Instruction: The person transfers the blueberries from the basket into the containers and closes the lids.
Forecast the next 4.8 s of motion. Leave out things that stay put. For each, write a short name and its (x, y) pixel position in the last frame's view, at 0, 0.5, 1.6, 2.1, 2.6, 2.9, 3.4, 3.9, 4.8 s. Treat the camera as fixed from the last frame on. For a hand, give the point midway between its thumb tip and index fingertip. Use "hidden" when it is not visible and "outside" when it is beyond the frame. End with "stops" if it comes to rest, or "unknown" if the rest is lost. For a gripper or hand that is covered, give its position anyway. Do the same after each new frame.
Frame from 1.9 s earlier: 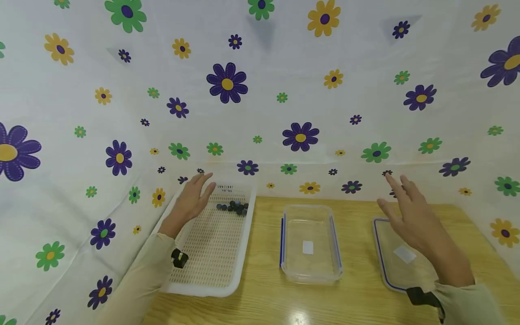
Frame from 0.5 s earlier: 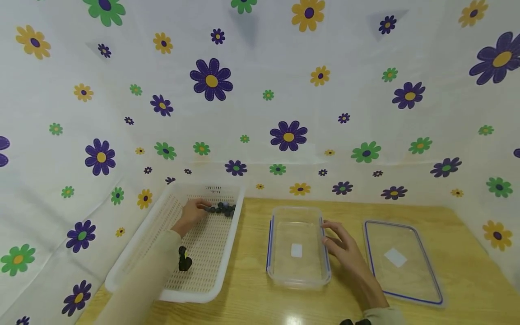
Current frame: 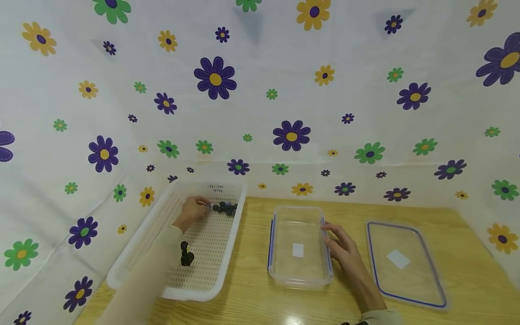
blueberry: (209, 207) (206, 198) (260, 201) (293, 217) (316, 250) stops
left hand: (212, 205) (212, 194) (262, 200) (295, 217) (301, 227) (300, 225) (264, 180) (220, 187) (219, 208)

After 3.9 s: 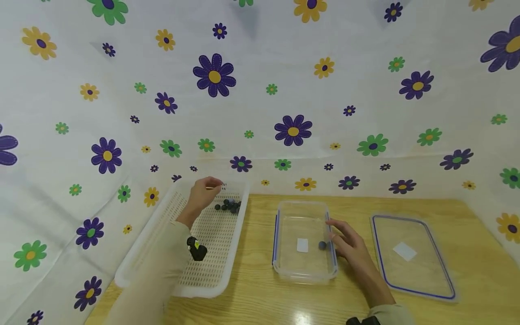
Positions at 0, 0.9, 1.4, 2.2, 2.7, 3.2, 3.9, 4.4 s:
blueberry: (218, 207) (219, 205) (216, 206) (230, 190) (250, 187) (275, 192) (299, 219) (319, 236)
left hand: (223, 184) (223, 205) (220, 204) (232, 188) (251, 185) (275, 191) (301, 215) (302, 218)

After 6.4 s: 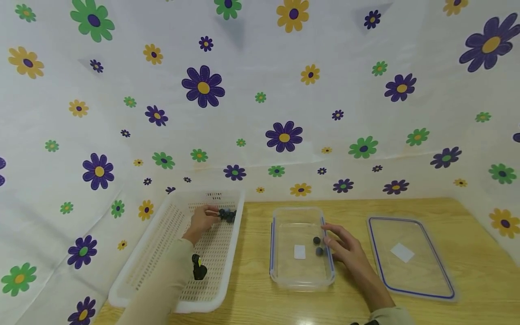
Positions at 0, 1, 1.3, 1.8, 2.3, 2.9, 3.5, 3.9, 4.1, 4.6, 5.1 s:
blueberry: (221, 212) (220, 202) (229, 193) (254, 192) (280, 208) (291, 222) (312, 255) stops
left hand: (222, 214) (222, 200) (230, 192) (255, 192) (280, 206) (291, 221) (294, 224) (296, 226) (281, 208) (222, 187) (218, 207)

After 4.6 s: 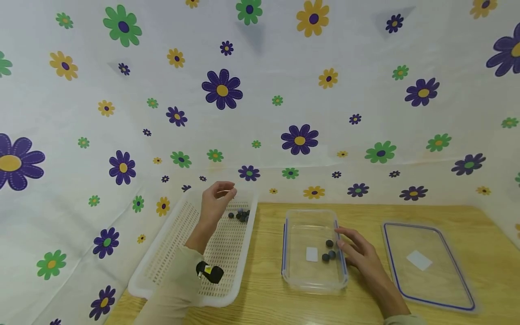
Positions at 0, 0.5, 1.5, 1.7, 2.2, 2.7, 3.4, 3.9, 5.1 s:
blueberry: (231, 216) (231, 216) (230, 198) (234, 191) (255, 190) (287, 212) (315, 250) stops
left hand: (237, 187) (232, 206) (232, 198) (236, 190) (260, 189) (292, 212) (305, 226) (288, 207) (242, 210)

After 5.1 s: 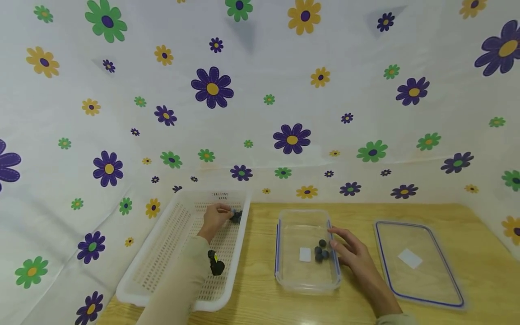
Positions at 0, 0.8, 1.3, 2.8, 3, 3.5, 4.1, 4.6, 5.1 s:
blueberry: (232, 213) (233, 192) (258, 194) (313, 232) stops
left hand: (235, 210) (235, 192) (258, 193) (305, 224) (294, 216) (235, 193) (229, 207) (232, 214) (230, 205)

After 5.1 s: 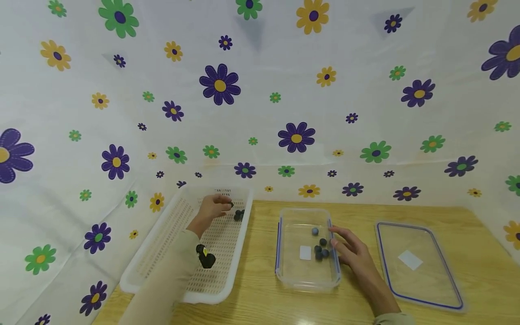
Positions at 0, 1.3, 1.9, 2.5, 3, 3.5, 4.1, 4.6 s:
blueberry: (231, 205) (279, 201) (298, 220) (309, 244) stops
left hand: (233, 202) (278, 200) (300, 219) (304, 225) (304, 226) (271, 217) (232, 200) (237, 210)

